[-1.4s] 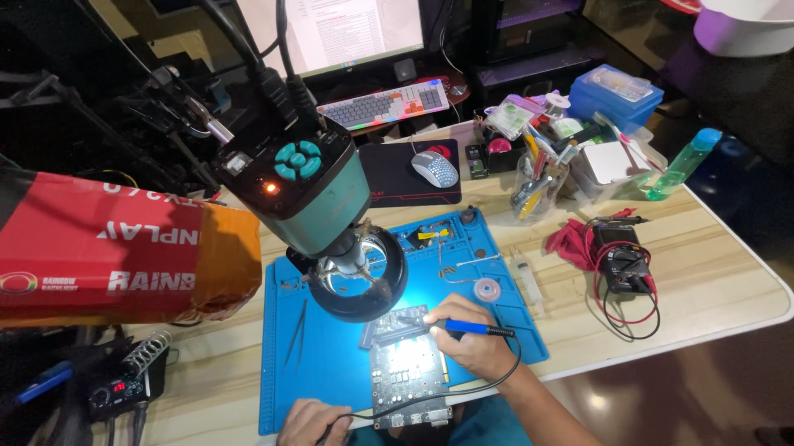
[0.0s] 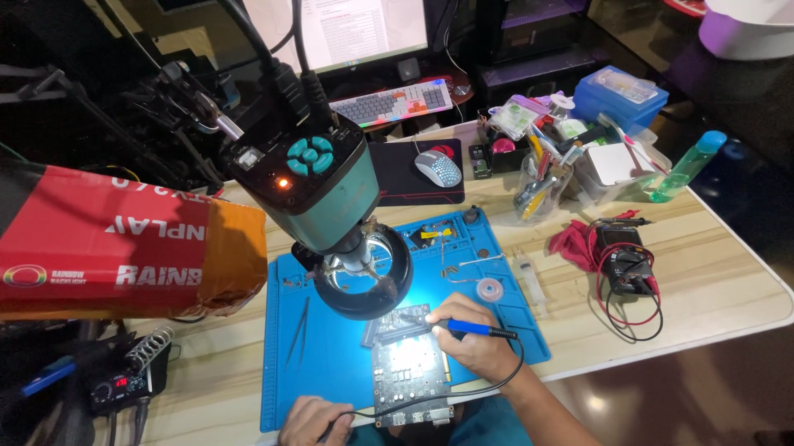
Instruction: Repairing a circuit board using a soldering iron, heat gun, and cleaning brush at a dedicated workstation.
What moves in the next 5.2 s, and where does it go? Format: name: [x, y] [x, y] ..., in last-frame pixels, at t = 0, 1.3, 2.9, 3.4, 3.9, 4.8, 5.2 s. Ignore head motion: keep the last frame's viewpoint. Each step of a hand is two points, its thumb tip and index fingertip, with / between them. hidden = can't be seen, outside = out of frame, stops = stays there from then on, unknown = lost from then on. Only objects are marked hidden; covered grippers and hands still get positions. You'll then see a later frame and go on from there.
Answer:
blue-handled soldering iron: [464, 327] [469, 324] hidden hidden hidden [321, 416] outside
yellow cleaning brush: hidden hidden hidden hidden [580, 140] outside outside
right hand: [437, 327]/[430, 320] [440, 320]/[436, 313] [558, 169]/[580, 178] [551, 162]/[561, 170] [573, 136]/[573, 141] [481, 431]/outside outside

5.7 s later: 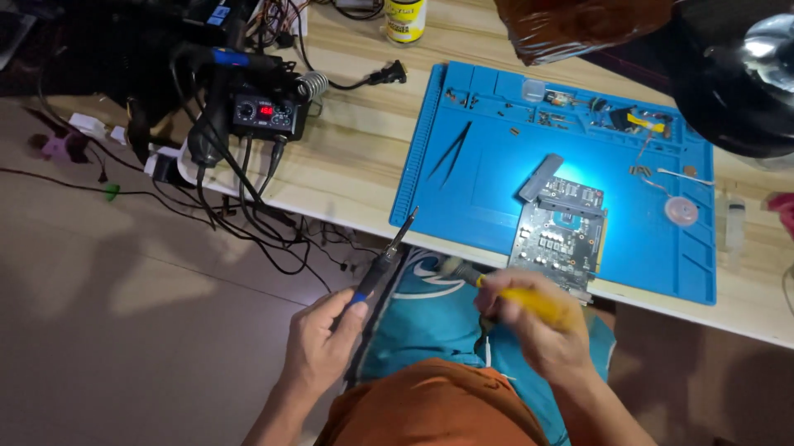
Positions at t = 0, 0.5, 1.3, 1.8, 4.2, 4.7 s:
blue-handled soldering iron: [373, 276] [359, 280] [334, 275] [336, 275] [400, 253] [474, 233]
yellow cleaning brush: [502, 290] [477, 194] [470, 204] [450, 226] hidden hidden
left hand: [360, 306]/[362, 309] [343, 309]/[358, 301] [325, 301]/[326, 289] [328, 298]/[315, 288] [395, 277]/[386, 257] [456, 264]/[458, 247]
right hand: [507, 310]/[488, 285] [463, 196]/[458, 191] [459, 200]/[456, 197] [447, 224]/[445, 219] outside [531, 307]/[526, 294]

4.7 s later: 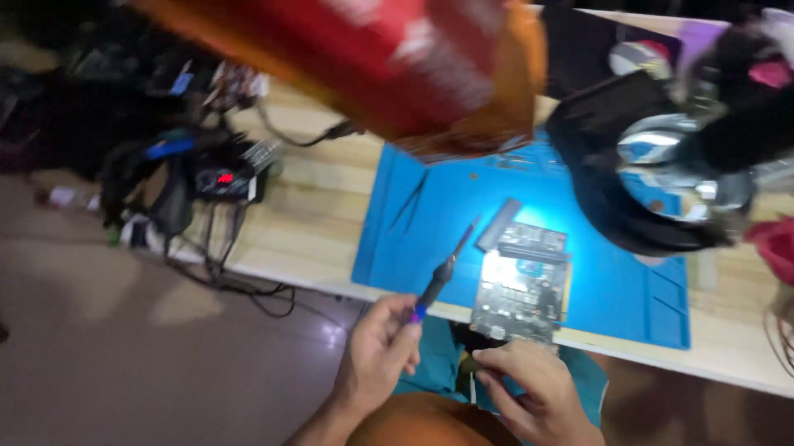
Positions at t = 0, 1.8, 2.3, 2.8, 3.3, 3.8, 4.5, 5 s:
blue-handled soldering iron: [434, 287] [202, 193] [219, 192] stops
graphics card circuit board: [522, 285] [522, 285] [522, 285] [519, 288] [510, 290] [496, 285] stops
left hand: [414, 326]/[417, 305] [202, 195]/[193, 179] [207, 215]/[189, 189] [459, 345]/[456, 327] [460, 313]/[452, 291] [453, 327]/[445, 294] [462, 326]/[455, 298] [461, 326]/[453, 297]

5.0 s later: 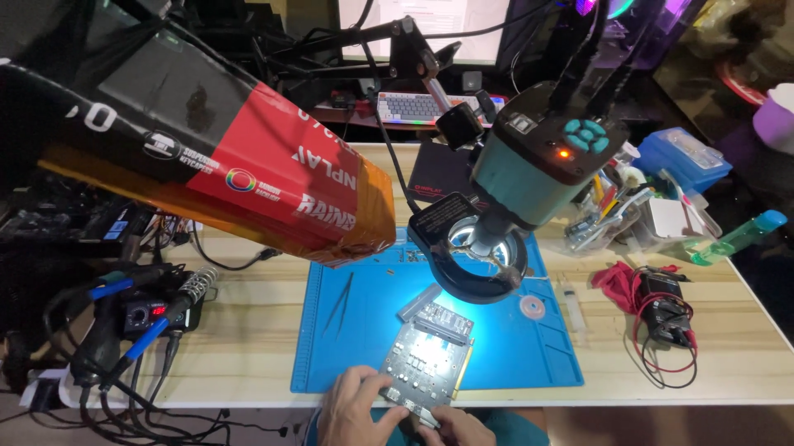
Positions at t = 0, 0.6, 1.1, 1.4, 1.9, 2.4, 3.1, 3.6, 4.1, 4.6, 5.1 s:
graphics card circuit board: [428, 359] [419, 364] [411, 352] [406, 344] [403, 338] [399, 335] [397, 338] [402, 340] [391, 339] stops
dark gray heat gun: [99, 344] [99, 344] [99, 344] [99, 344] [99, 344] [99, 344] [99, 344] [99, 344] [99, 344] [88, 332] [22, 306]
left hand: [404, 412]/[392, 385] [441, 430]/[381, 366] [402, 406]/[371, 344] [384, 394]/[368, 334] [376, 387]/[368, 326] [370, 384]/[364, 325] [372, 394]/[362, 331] [378, 408]/[363, 322] outside [101, 341]/[89, 346] [19, 345]/[19, 354]
right hand: [422, 424]/[429, 414] [490, 391]/[485, 376] [505, 371]/[498, 362] [507, 373]/[499, 364] [507, 374]/[499, 364] [507, 374]/[498, 365] [506, 373]/[499, 365] [510, 374]/[502, 364] [507, 370]/[506, 362] stops

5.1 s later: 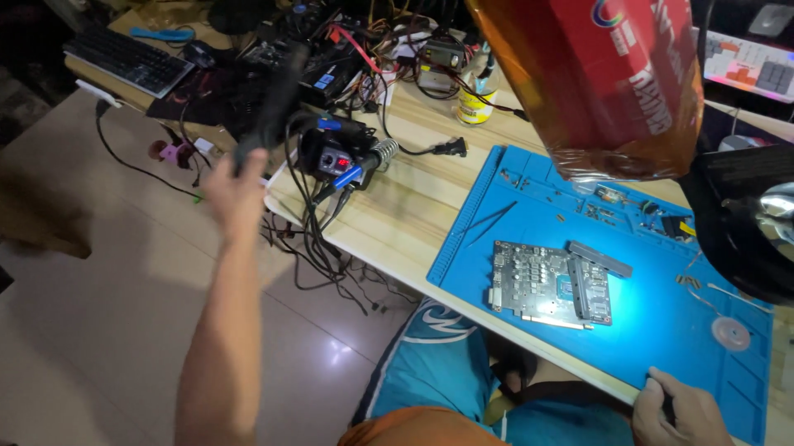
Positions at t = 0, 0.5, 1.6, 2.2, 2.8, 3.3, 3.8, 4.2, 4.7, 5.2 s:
graphics card circuit board: [550, 285] [550, 285] [550, 285] [550, 285] [552, 292] [548, 297] [540, 300] [541, 297] [544, 292] [547, 295]
dark gray heat gun: [267, 121] hidden [781, 383] [732, 352] [757, 364] [739, 351] [721, 341] [707, 330] [729, 339] [743, 354]
right hand: [647, 381]/[646, 373] [525, 434]/[515, 399] [705, 348]/[723, 331] [664, 331]/[718, 322] [671, 331]/[731, 327] [674, 328]/[704, 315] [665, 325]/[695, 310] [661, 325]/[677, 315] [671, 328]/[686, 322] [673, 333]/[716, 324]

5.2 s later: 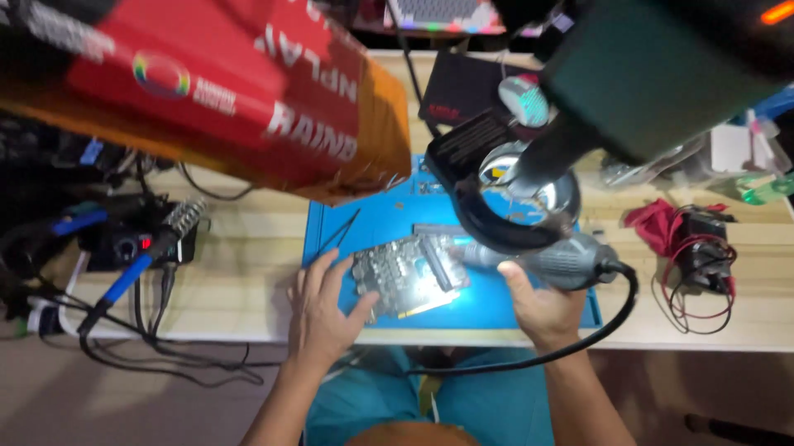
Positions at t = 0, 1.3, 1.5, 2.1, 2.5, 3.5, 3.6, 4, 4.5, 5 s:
right hand: [508, 265]/[532, 244] [495, 257]/[525, 228] [506, 258]/[541, 230] [500, 261]/[519, 238] [497, 261]/[515, 231] [499, 261]/[520, 242] [498, 261]/[528, 241] [500, 262]/[533, 234] [500, 258]/[533, 228] [500, 258]/[531, 226]

